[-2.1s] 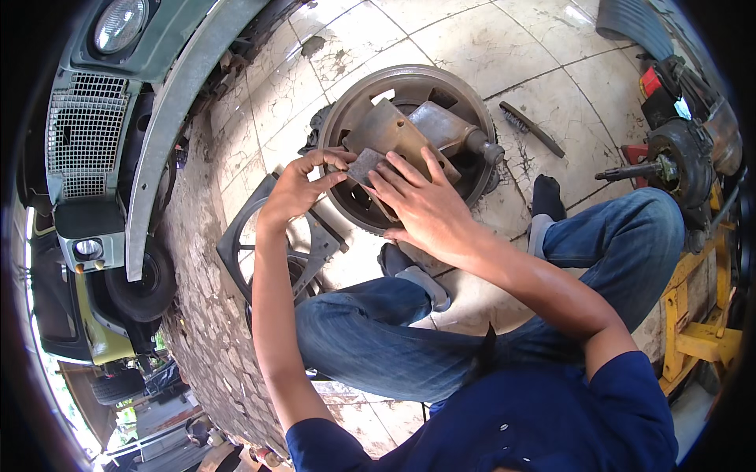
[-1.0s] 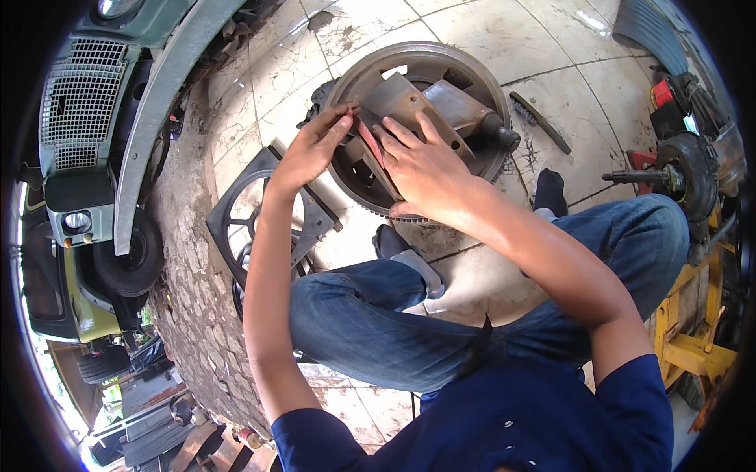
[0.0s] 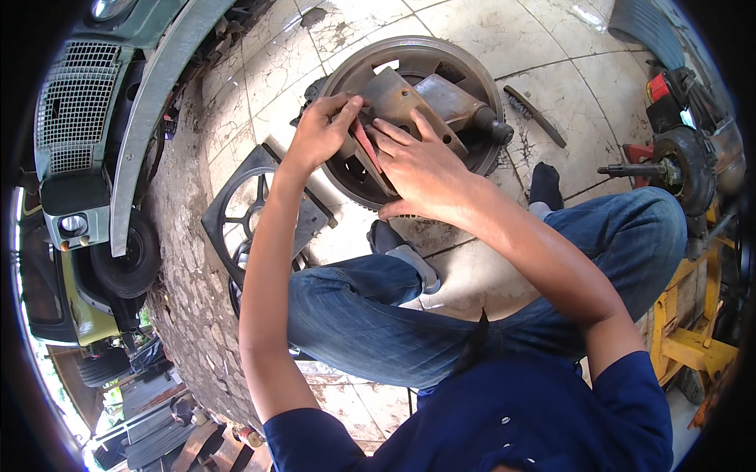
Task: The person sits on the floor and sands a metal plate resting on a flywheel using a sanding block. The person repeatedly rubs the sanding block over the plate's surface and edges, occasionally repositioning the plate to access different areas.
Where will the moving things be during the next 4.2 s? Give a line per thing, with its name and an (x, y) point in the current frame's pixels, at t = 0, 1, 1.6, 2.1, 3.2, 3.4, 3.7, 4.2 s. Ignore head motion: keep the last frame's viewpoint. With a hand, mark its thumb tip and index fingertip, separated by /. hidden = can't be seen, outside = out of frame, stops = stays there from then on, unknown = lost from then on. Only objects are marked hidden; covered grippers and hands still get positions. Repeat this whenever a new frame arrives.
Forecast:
folded red and grey sandpaper: (366, 139) (386, 159) (391, 166) (381, 158) (372, 147) (383, 162) (412, 152) (364, 82)
left hand: (357, 102)/(360, 108) (375, 114)/(375, 117) (377, 150)/(378, 129) (366, 154)/(361, 133) (354, 141)/(351, 123) (369, 153)/(366, 134) (391, 143)/(382, 121) (352, 99)/(342, 93)
right hand: (383, 212)/(372, 145) (405, 226)/(385, 156) (404, 227)/(386, 155) (402, 218)/(386, 152) (394, 204)/(376, 145) (405, 218)/(389, 157) (427, 214)/(408, 143) (484, 146)/(464, 84)

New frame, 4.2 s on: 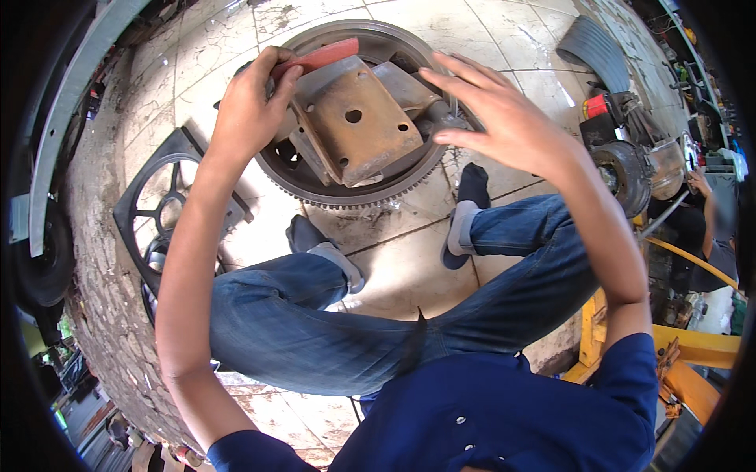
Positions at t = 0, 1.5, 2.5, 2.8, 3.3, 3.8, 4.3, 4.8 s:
folded red and grey sandpaper: (319, 57) (399, 102) (401, 88) (401, 85) (446, 43) (377, 96) (372, 124) (358, 145)
left hand: (302, 73)/(292, 65) (381, 108)/(378, 79) (313, 86)/(311, 66) (302, 85)/(301, 65) (294, 80)/(292, 63) (285, 81)/(284, 71) (289, 92)/(291, 82) (283, 99)/(293, 84)
right hand: (437, 140)/(427, 74) (439, 111)/(421, 76) (485, 69)/(460, 78) (455, 91)/(428, 97) (476, 73)/(439, 67) (430, 115)/(381, 109) (396, 187)/(375, 133) (380, 211)/(354, 148)

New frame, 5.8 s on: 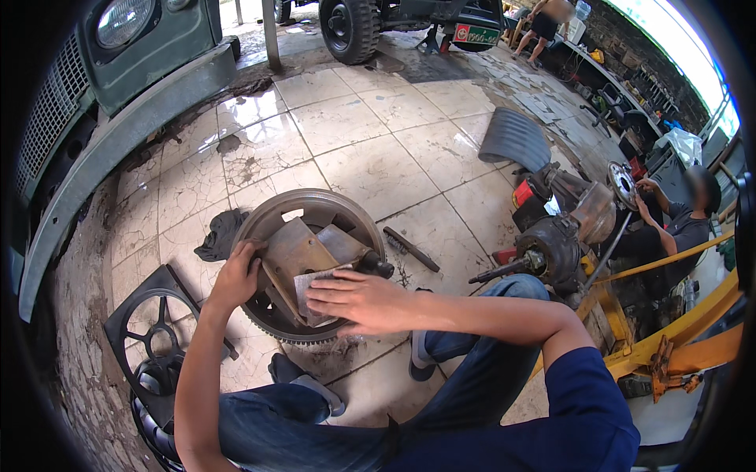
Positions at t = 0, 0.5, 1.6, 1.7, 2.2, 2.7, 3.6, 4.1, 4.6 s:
folded red and grey sandpaper: (314, 293) (318, 273) (316, 283) (317, 286) (320, 282) (319, 284) (319, 281) (313, 276) (323, 271)
left hand: (256, 261)/(262, 245) (273, 259)/(279, 250) (298, 275)/(292, 267) (298, 274)/(292, 266) (300, 274)/(291, 267) (298, 272)/(291, 266) (288, 265)/(284, 260) (292, 275)/(286, 267) (330, 305)/(322, 268)
right hand: (341, 334)/(312, 298) (340, 329)/(310, 290) (339, 328)/(311, 295) (341, 330)/(312, 298) (344, 329)/(313, 296) (346, 330)/(313, 298) (344, 326)/(313, 292) (342, 319)/(315, 288) (369, 233)/(362, 214)

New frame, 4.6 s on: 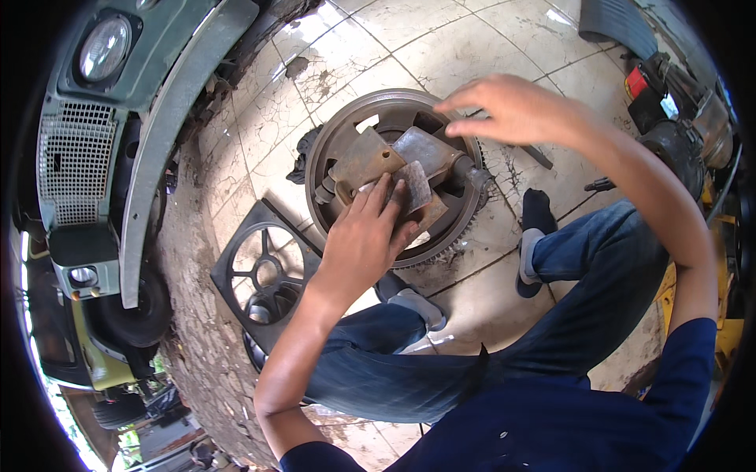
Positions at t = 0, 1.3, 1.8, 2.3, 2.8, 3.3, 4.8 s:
folded red and grey sandpaper: (404, 188) (387, 165) (381, 162) (382, 167) (380, 166) (375, 165) (363, 160)
left hand: (415, 228)/(403, 184) (399, 184)/(399, 169) (394, 178)/(390, 165) (396, 181)/(392, 165) (398, 179)/(390, 167) (394, 178)/(386, 167) (389, 170)/(381, 162)
right hand: (455, 135)/(446, 111) (509, 164)/(503, 144) (504, 164)/(496, 142) (508, 165)/(500, 144) (507, 165)/(500, 143) (513, 163)/(506, 141) (503, 166)/(504, 148)

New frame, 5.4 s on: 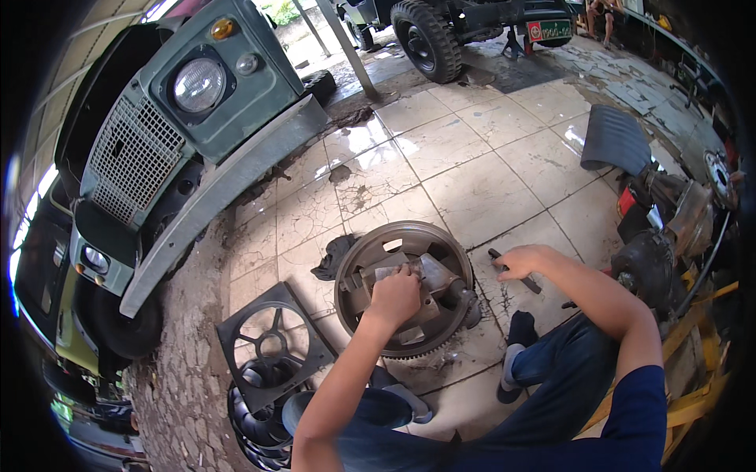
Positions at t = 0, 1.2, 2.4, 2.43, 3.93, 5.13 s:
folded red and grey sandpaper: (395, 274) (398, 268) (397, 272) (401, 276) (427, 273) (435, 249)
rusty metal plate bracket with holes: (397, 290) (397, 290) (397, 290) (397, 290) (404, 291) (398, 274)
left hand: (416, 282)/(411, 280) (422, 279)/(419, 277) (419, 287)/(417, 278) (424, 291)/(422, 282) (355, 289)/(352, 294) (388, 247)/(369, 263)
right hand: (497, 282)/(494, 263) (494, 285)/(492, 265) (498, 287)/(496, 268) (499, 284)/(496, 266) (445, 285)/(438, 279) (451, 260)/(435, 257)

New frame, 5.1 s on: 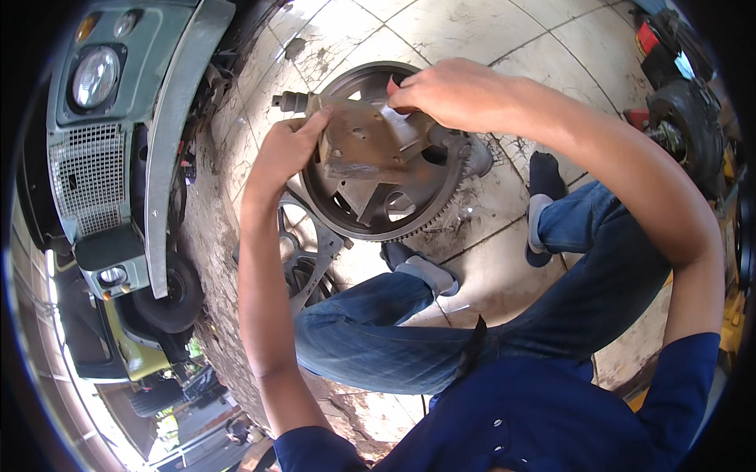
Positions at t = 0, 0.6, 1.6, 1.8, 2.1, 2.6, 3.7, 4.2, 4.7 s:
folded red and grey sandpaper: (397, 92) (409, 81) (410, 81) (419, 107) (419, 100) (408, 119) (410, 95) (378, 109) (373, 141)
rusty metal plate bracket with holes: (358, 138) (365, 133) (361, 163) (361, 166) (363, 164) (363, 166) (367, 162) stops
left hand: (330, 110)/(321, 136) (348, 89)/(331, 117) (260, 159)/(269, 164) (313, 173)/(312, 160) (298, 177)/(308, 158) (298, 180)/(307, 165) (296, 176)/(305, 163) (298, 177)/(309, 163) (310, 184)/(332, 169)
right hand: (424, 102)/(401, 103) (426, 80)/(379, 53) (430, 102)/(413, 100) (455, 121)/(431, 129) (463, 118)/(431, 121) (444, 118)/(426, 134) (440, 100)/(413, 103) (423, 113)/(383, 109) (424, 147)/(389, 157)

